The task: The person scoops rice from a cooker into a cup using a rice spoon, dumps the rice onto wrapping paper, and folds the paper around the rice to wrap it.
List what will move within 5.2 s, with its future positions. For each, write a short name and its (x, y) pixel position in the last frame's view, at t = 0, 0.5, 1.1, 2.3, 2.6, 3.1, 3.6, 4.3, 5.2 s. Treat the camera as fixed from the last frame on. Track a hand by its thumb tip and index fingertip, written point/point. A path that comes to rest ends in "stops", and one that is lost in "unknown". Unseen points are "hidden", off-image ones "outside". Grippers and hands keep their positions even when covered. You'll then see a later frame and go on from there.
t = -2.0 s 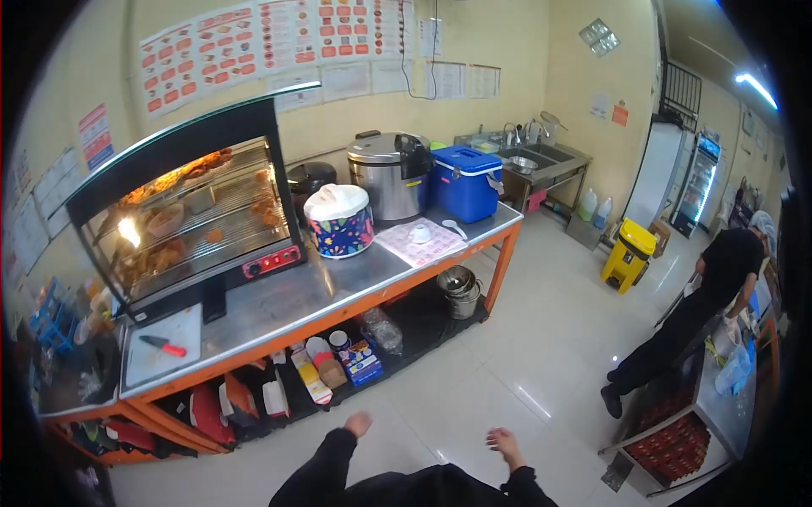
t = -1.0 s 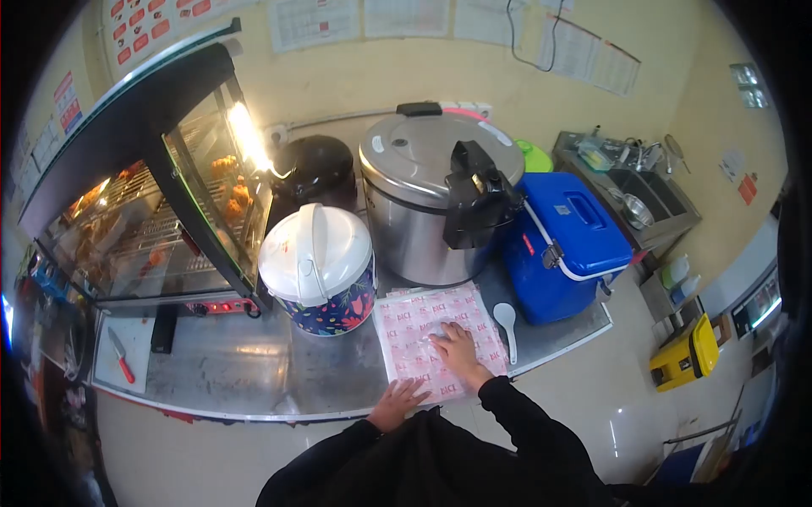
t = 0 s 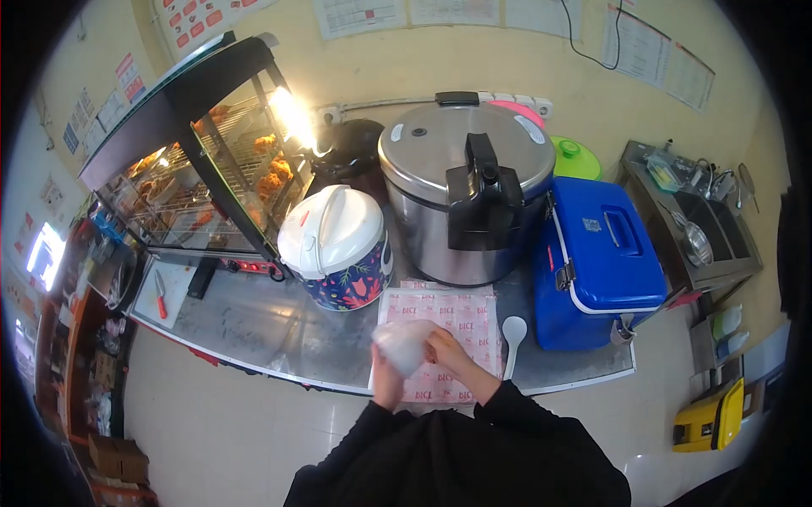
small translucent plastic cup: (402, 347) (316, 340) stops
pink printed rice wrapping paper: (439, 345) (439, 345) (439, 347) (439, 350) (439, 341) (436, 345) (436, 343) (439, 332) (516, 292)
left hand: (394, 349)/(390, 333) (312, 322)/(301, 313) (429, 324)/(433, 319) (429, 353)/(428, 345) (433, 333)/(439, 308) (412, 364)/(416, 348) (416, 341)/(416, 328) (423, 351)/(422, 337) (468, 357)/(460, 311)
right hand: (422, 337)/(413, 332) (472, 325)/(464, 303) (476, 323)/(497, 297) (478, 359)/(466, 350) (455, 361)/(441, 341) (464, 358)/(459, 350) (458, 337)/(454, 326) (441, 342)/(449, 331) (514, 286)/(524, 258)

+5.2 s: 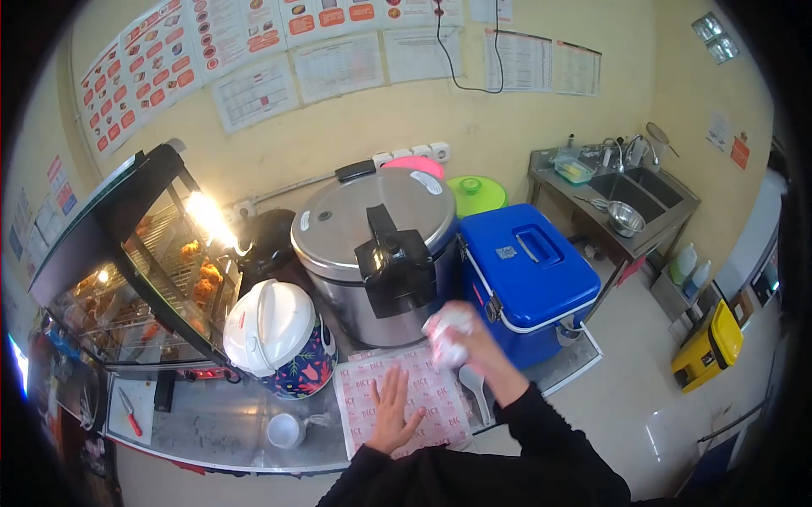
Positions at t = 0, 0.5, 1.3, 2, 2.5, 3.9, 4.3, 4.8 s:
small translucent plastic cup: (285, 430) (285, 430) (285, 430) (285, 430) (285, 433) (246, 398) stops
white plastic rice spoon: (475, 385) (475, 385) (468, 368) (349, 283) (266, 214) (287, 325) (287, 342) (286, 348)
white lid of floral rice cooker: (269, 326) (269, 326) (266, 325) (237, 296) (252, 246) stops
pink printed rice wrapping paper: (448, 340) (495, 230) stops
left hand: (425, 408)/(403, 371) (416, 430)/(400, 408) (253, 313)/(241, 314) (155, 324)/(161, 320) (275, 438)/(276, 428) (232, 402)/(252, 393) (226, 404)/(252, 396) (224, 401)/(249, 392)
right hand: (443, 335)/(446, 307) (493, 204)/(512, 201) (476, 386)/(477, 372) (262, 308)/(249, 288) (263, 224)/(271, 222) (287, 323)/(290, 326) (286, 347)/(284, 349) (288, 351)/(292, 351)

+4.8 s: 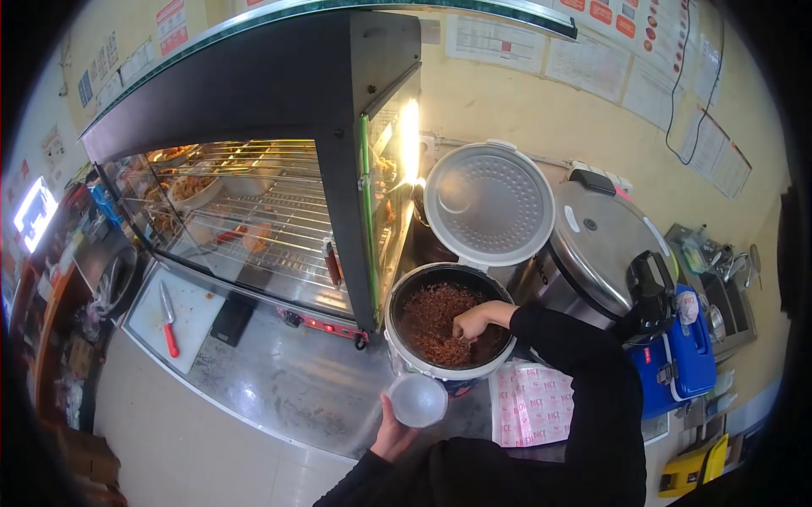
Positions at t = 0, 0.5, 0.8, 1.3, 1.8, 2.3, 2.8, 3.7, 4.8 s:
small translucent plastic cup: (417, 401) (386, 385) (418, 321) (432, 311) (426, 313) (404, 322) (370, 367) (378, 364) (438, 294)
white plastic rice spoon: (462, 337) (463, 328) (468, 275) (459, 313) (442, 317) (417, 321) (448, 323) (451, 326) (453, 302)
left hand: (381, 395)/(413, 385) (351, 389)/(378, 370) (394, 313)/(412, 301) (401, 303)/(433, 289) (394, 301)/(429, 289) (373, 310)/(407, 296) (340, 363)/(363, 345) (349, 365)/(368, 344) (418, 292)/(441, 277)
right hand: (467, 343)/(469, 343) (478, 329)/(466, 330) (486, 274)/(473, 269) (488, 310)/(467, 298) (465, 318)/(447, 311) (442, 316)/(423, 312) (459, 323)/(451, 322) (472, 331)/(460, 332) (466, 302)/(479, 315)

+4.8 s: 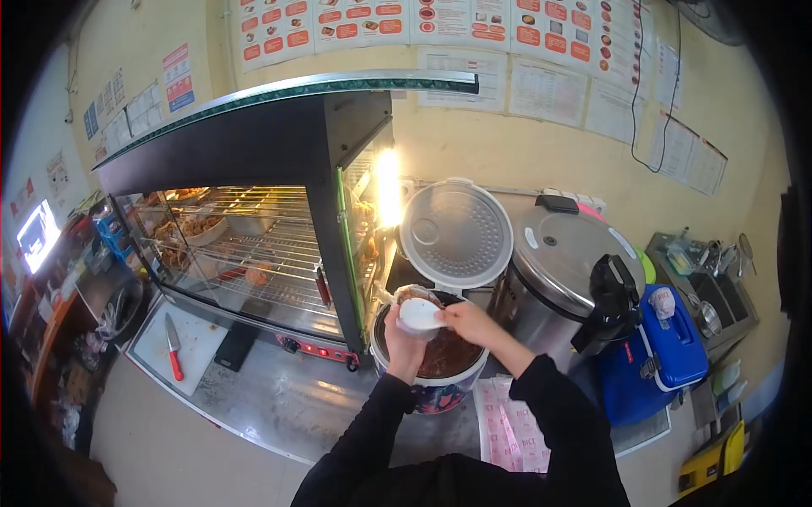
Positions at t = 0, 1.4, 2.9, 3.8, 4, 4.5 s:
small translucent plastic cup: (414, 312) (416, 314) (414, 315) (414, 315) (405, 311) (376, 334)
white plastic rice spoon: (425, 316) (429, 319) (423, 308) (418, 306) (409, 311) (421, 360)
left hand: (393, 307)/(413, 295) (390, 308)/(417, 296) (391, 307)/(414, 297) (389, 311)/(411, 300) (383, 309)/(404, 299) (348, 334)/(372, 318)
right hand: (435, 314)/(449, 326) (457, 319)/(440, 313) (434, 306)/(446, 315) (427, 305)/(440, 317) (419, 309)/(434, 320) (438, 356)/(436, 353)

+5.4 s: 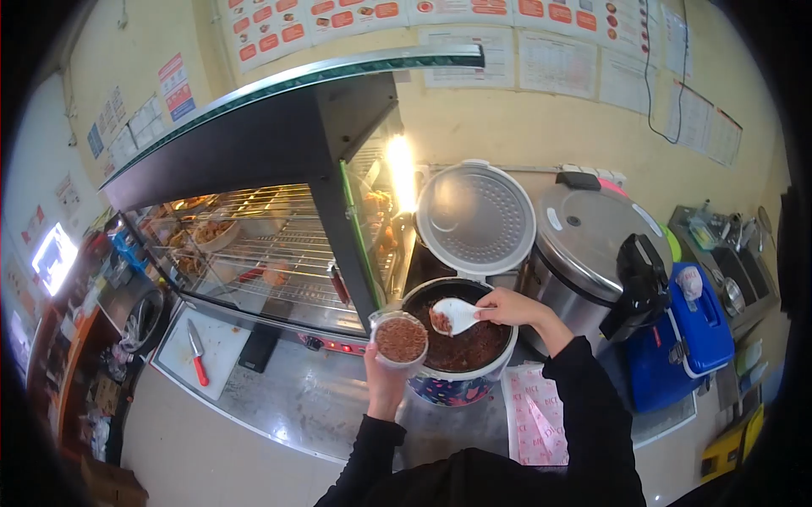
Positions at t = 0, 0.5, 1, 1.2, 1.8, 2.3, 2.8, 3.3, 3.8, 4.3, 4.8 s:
small translucent plastic cup: (400, 341) (421, 333) (411, 326) (401, 324) (409, 343) (463, 387) (600, 404) (565, 410) (610, 385) (620, 388) (620, 388)
white plastic rice spoon: (461, 314) (450, 289) (428, 317) (442, 305) (475, 348) (487, 329) stops
pink printed rice wrapping paper: (538, 416) (538, 416) (538, 416) (538, 416) (538, 416) (538, 416) (538, 416) (538, 416) (538, 416) (538, 416) (603, 428)
left hand: (372, 344)/(394, 328) (393, 334)/(417, 318) (383, 327)/(407, 309) (376, 326)/(400, 308) (377, 343)/(405, 327) (435, 369)/(467, 366) (548, 452)/(546, 432) (544, 475)/(540, 455) (526, 482)/(528, 469) (545, 452)/(534, 428) (561, 398)/(564, 380)
right hand: (479, 317)/(474, 318) (470, 299)/(476, 304) (444, 315)/(456, 326) (451, 310)/(460, 324) (472, 346)/(463, 344) (544, 353)/(527, 347) (616, 394)/(604, 387) (557, 423)/(572, 395) (612, 384)/(622, 373) (582, 396)/(580, 377) (591, 404)/(592, 390)

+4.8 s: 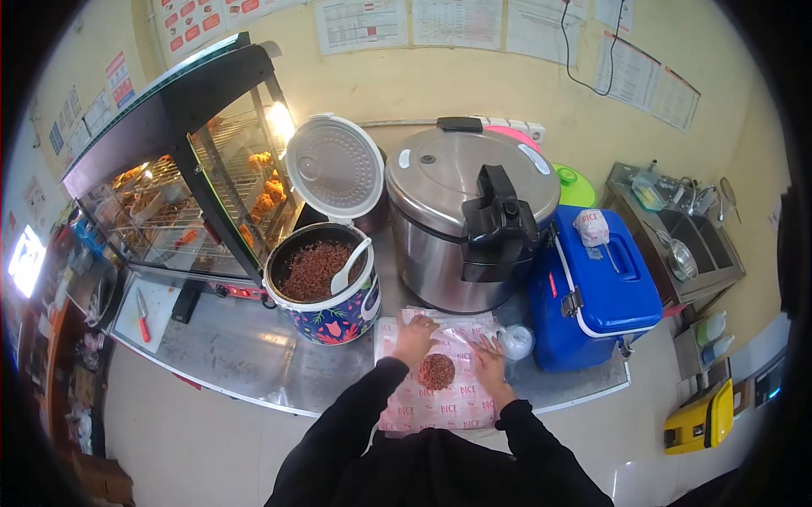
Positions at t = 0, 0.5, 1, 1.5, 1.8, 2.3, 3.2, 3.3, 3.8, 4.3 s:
pink printed rice wrapping paper: (438, 374) (441, 378) (438, 379) (437, 379) (437, 384) (442, 373) (437, 366) (437, 365) (437, 370) (446, 348)
left hand: (434, 344)/(438, 325) (444, 339)/(446, 326) (437, 349)/(442, 342) (444, 402)/(444, 374) (439, 404)/(440, 376) (434, 373)/(442, 362) (413, 370)/(413, 358) (415, 368)/(414, 354) (419, 389)/(418, 366) (424, 360)/(427, 343)
right hand: (475, 355)/(474, 340) (484, 351)/(487, 340) (489, 366)/(489, 359) (482, 359)/(479, 353) (477, 407)/(473, 407) (460, 396)/(456, 380) (466, 369)/(466, 356) (462, 369)/(461, 357) (454, 385)/(457, 366) (465, 334)/(447, 340)

